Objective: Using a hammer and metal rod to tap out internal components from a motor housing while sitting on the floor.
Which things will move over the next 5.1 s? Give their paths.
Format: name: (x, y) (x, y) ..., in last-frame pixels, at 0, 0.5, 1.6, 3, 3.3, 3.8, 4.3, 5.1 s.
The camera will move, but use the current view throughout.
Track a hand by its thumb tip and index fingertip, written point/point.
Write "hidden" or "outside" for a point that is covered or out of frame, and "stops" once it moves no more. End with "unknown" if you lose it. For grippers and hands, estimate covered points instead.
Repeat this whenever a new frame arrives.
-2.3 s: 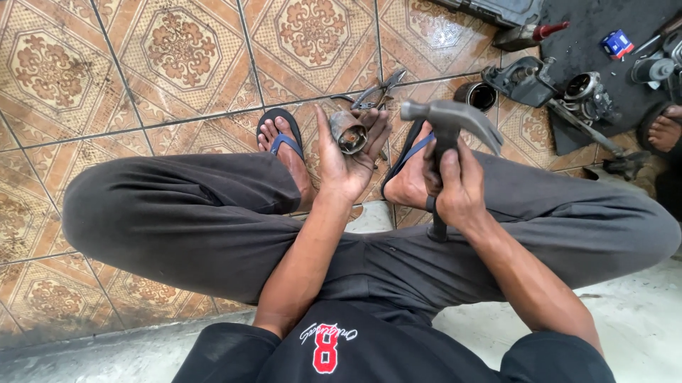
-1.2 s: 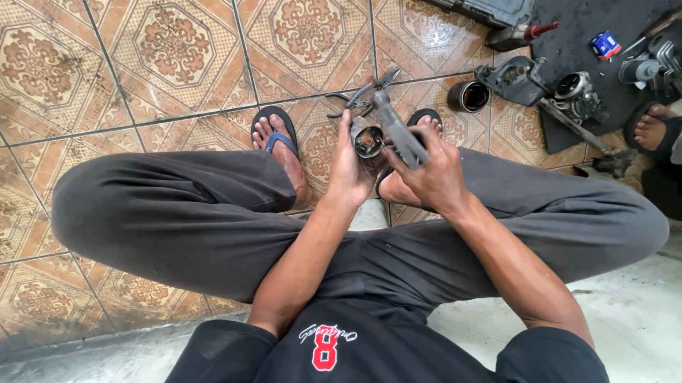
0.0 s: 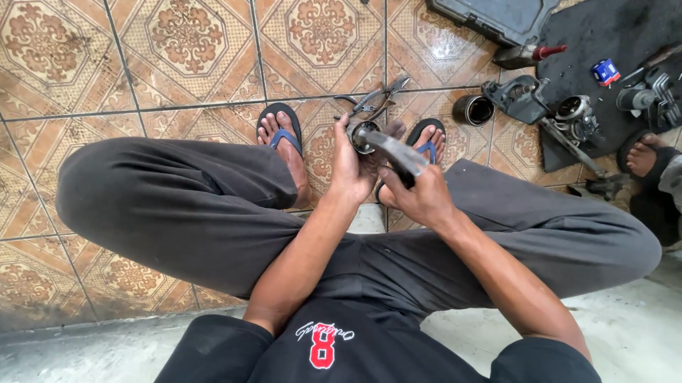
claw hammer with black handle: (396, 157) (384, 173) (398, 157) (402, 167) (427, 168) (448, 237) (400, 158) (429, 154)
cylindrical metal motor housing: (364, 136) (369, 137) (361, 129) (364, 125) (359, 126) (358, 126) (360, 125) (354, 104)
left hand: (342, 114)/(368, 128) (343, 116)/(391, 119) (338, 103)/(363, 117) (343, 94)/(373, 110) (334, 96)/(364, 112) (335, 99)/(375, 107) (338, 103)/(375, 108) (335, 100)/(352, 94)
right hand: (382, 172)/(384, 151) (364, 186)/(371, 184) (395, 174)/(396, 167) (396, 181)/(402, 155) (409, 168)/(413, 168) (412, 216)/(434, 205) (394, 172)/(406, 166) (421, 170)/(415, 155)

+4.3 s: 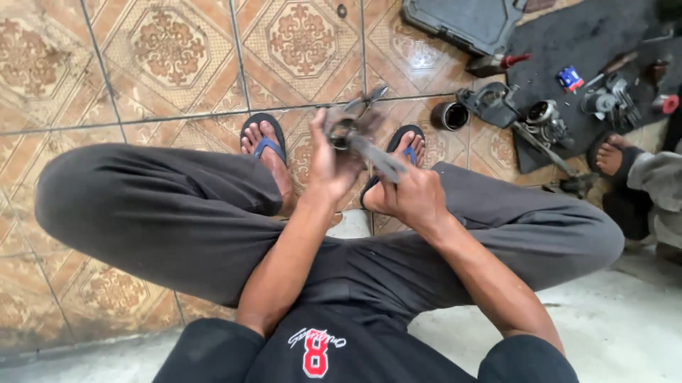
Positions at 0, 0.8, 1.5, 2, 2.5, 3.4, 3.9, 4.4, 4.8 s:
claw hammer with black handle: (380, 161) (409, 156) (406, 162) (378, 159) (400, 215) (437, 154) (432, 146) (445, 148) (435, 141)
cylindrical metal motor housing: (341, 131) (334, 110) (327, 119) (335, 127) (334, 124) (337, 131) (387, 166) (394, 166) (388, 167)
left hand: (318, 110)/(355, 114) (315, 107)/(331, 101) (297, 101)/(337, 108) (307, 111)/(340, 117) (309, 103)/(340, 116) (367, 135)/(349, 130) (400, 186)/(393, 157) (405, 186)/(394, 157) (403, 189)/(396, 163)
right hand: (376, 174)/(387, 168) (402, 172)/(395, 158) (388, 170)/(396, 159) (380, 180)/(381, 151) (390, 224)/(393, 185) (408, 162)/(412, 154) (386, 171)/(415, 169) (391, 166)/(419, 164) (389, 164)/(416, 155)

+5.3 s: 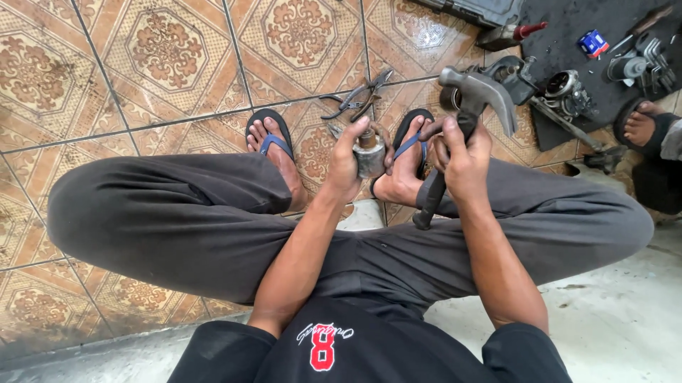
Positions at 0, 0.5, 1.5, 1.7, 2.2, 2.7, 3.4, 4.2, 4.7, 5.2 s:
claw hammer with black handle: (467, 117) (464, 120) (453, 121) (411, 165) (405, 199) (383, 171) (392, 140) (423, 132) (461, 202) (439, 141)
cylindrical metal motor housing: (369, 155) (366, 153) (352, 135) (346, 136) (346, 132) (344, 140) (339, 124) (356, 145) (357, 140) (367, 152)
left hand: (357, 118)/(386, 142) (344, 117)/(379, 136) (326, 101)/(358, 115) (318, 101)/(354, 111) (325, 102)/(349, 116) (327, 103)/(353, 113) (365, 139)/(357, 136) (383, 158)/(372, 146) (386, 153)/(377, 145) (397, 160)/(379, 133)
right hand: (451, 118)/(429, 130) (450, 119)/(429, 135) (446, 127)/(441, 123) (406, 170)/(398, 156) (385, 200)/(391, 182) (376, 176)/(383, 182) (382, 157)/(389, 149) (417, 149)/(423, 147) (437, 177)/(441, 163) (426, 145)/(430, 147)

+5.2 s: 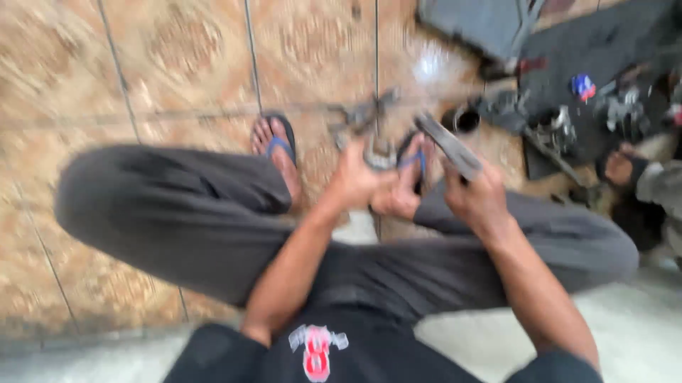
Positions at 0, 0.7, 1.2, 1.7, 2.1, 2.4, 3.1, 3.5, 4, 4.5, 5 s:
claw hammer with black handle: (452, 151) (445, 141) (440, 136) (444, 150) (440, 165) (443, 157) (426, 145) (438, 144) (419, 162) (489, 202) (445, 166)
cylindrical metal motor housing: (380, 155) (404, 157) (402, 155) (384, 144) (374, 134) (377, 125) (385, 135) (375, 138) (373, 159) (380, 150) (401, 151)
left hand: (411, 165)/(394, 138) (413, 176)/(407, 140) (414, 179)/(398, 141) (403, 160)/(389, 150) (396, 147)/(378, 140) (397, 129)/(378, 128) (385, 123)/(387, 121) (395, 132)/(388, 136) (394, 171)/(391, 164) (400, 179)/(394, 170) (410, 175)/(409, 167)
right hand: (440, 153)/(443, 156) (419, 148)/(425, 141) (420, 150)/(429, 139) (427, 157)/(432, 144) (421, 169)/(427, 161) (428, 163)/(425, 170) (393, 169)/(406, 130) (407, 158)/(418, 147) (414, 175)/(416, 164) (450, 193)/(460, 176) (435, 176)/(452, 163)

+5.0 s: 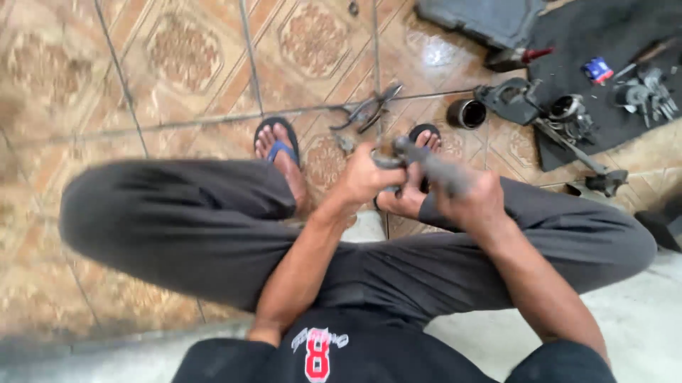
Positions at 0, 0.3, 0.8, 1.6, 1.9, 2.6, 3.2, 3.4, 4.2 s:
claw hammer with black handle: (435, 170) (431, 188) (442, 143) (459, 153) (462, 147) (468, 144) (463, 145) (460, 147) (449, 147)
cylindrical metal motor housing: (388, 159) (385, 164) (395, 182) (404, 192) (401, 185) (360, 168) (328, 150) (330, 151) (341, 159)
left hand: (398, 182)/(397, 174) (401, 182)/(393, 168) (413, 207)/(404, 193) (426, 212)/(422, 190) (422, 195)/(418, 191) (336, 134)/(374, 158) (299, 122)/(331, 131) (302, 123)/(332, 132) (317, 136)/(352, 145)
right hand: (426, 181)/(442, 167) (436, 204)/(447, 188) (409, 165)/(423, 151) (413, 176)/(439, 162) (421, 174)/(445, 155) (449, 153)/(452, 145) (438, 154)/(444, 147) (435, 156)/(442, 149) (425, 158)/(432, 149)

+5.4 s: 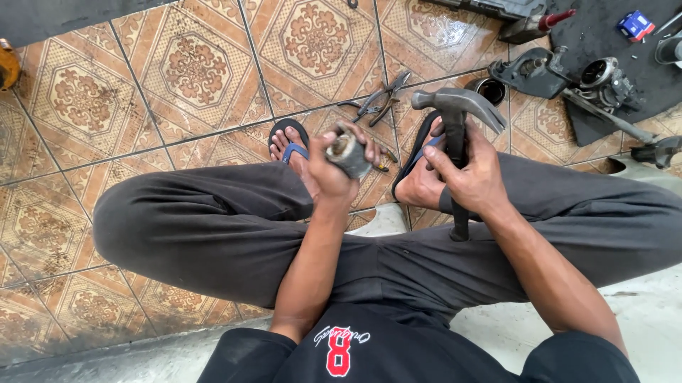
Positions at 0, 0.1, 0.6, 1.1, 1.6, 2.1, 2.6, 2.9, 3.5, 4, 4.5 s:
claw hammer with black handle: (455, 131) (453, 132) (432, 137) (390, 172) (396, 173) (423, 190) (412, 158) (392, 170) (403, 156) (457, 220) (421, 188)
cylindrical metal motor housing: (348, 152) (352, 153) (346, 138) (347, 139) (356, 138) (339, 134) (363, 121) (349, 133) (366, 125) (358, 126) (351, 135)
left hand: (322, 131)/(357, 139) (330, 131)/(364, 140) (309, 110)/(350, 120) (318, 110)/(353, 120) (319, 107)/(357, 118) (305, 112)/(343, 117) (331, 101)/(375, 100) (318, 108)/(353, 115) (334, 103)/(366, 109) (325, 104)/(363, 108) (319, 101)/(353, 102)
right hand: (427, 144)/(433, 132) (427, 143)/(433, 132) (433, 154)/(422, 143) (395, 185)/(393, 163) (402, 194)/(400, 182) (404, 190)/(402, 179) (413, 176)/(413, 160) (392, 181)/(399, 189) (396, 176)/(403, 171) (424, 197)/(430, 190) (406, 191)/(408, 185)

